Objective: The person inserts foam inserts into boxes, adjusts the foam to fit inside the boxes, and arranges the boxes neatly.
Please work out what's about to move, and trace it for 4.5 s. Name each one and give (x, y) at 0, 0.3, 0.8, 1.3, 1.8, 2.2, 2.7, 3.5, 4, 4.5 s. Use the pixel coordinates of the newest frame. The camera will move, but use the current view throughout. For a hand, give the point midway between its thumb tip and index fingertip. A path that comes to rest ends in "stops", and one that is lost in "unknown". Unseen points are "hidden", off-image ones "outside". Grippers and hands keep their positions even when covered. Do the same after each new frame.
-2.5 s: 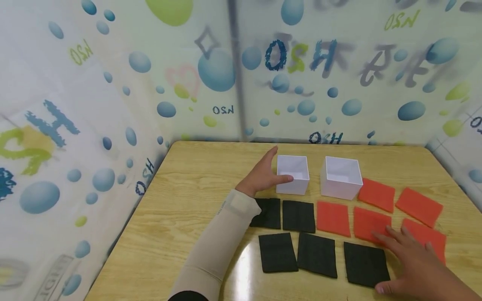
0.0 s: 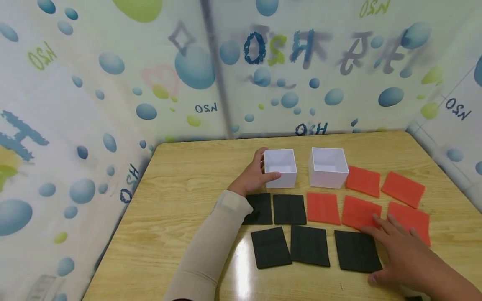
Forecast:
black foam square: (357, 252) (357, 252) (357, 252) (358, 252) (355, 243) (351, 231) (343, 213) (324, 189) (314, 176) (300, 162)
right hand: (358, 253) (359, 255) (361, 257) (360, 256) (361, 249) (356, 233) (348, 217) (331, 190) (320, 177) (306, 163)

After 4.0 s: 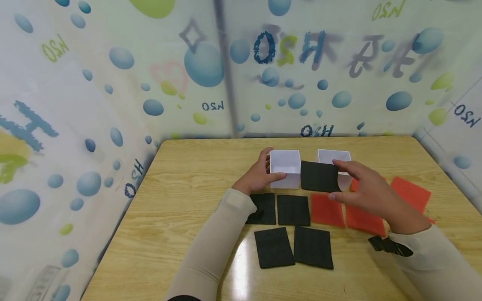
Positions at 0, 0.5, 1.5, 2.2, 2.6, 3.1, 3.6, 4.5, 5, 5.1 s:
black foam square: (320, 177) (306, 163) (290, 157) (286, 160) stops
right hand: (326, 179) (312, 164) (295, 156) (291, 158) (291, 161) (282, 177) unknown

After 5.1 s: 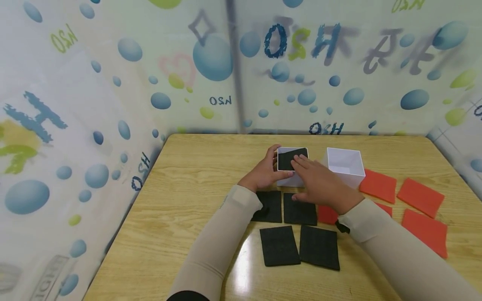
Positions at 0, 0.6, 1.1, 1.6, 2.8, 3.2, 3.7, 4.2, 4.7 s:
right hand: (288, 181) (285, 181) (284, 178) (297, 181) (323, 247) (324, 254) (322, 255) (322, 254) (323, 247)

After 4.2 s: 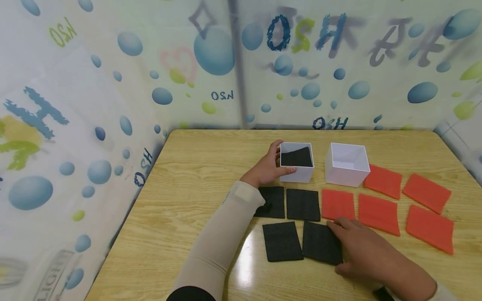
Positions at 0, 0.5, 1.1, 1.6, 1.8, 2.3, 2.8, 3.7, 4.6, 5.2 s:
black foam square: (322, 242) (322, 237) (317, 221) (314, 198) (312, 189) (309, 171) (302, 157) (297, 154) stops
right hand: (325, 250) (326, 243) (322, 224) (323, 200) (321, 192) (319, 173) (311, 158) (303, 150) (293, 169) (291, 174)

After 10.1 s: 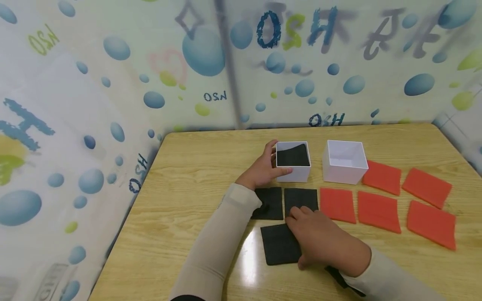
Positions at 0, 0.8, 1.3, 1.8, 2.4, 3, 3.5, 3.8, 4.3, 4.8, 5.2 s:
black foam square: (282, 244) (282, 245) (282, 243) (278, 240) (283, 212) (292, 173) (294, 157) (294, 153) stops
right hand: (289, 246) (289, 248) (290, 244) (287, 236) (291, 209) (303, 173) (303, 156) (302, 151) (300, 151) (300, 153) (291, 159)

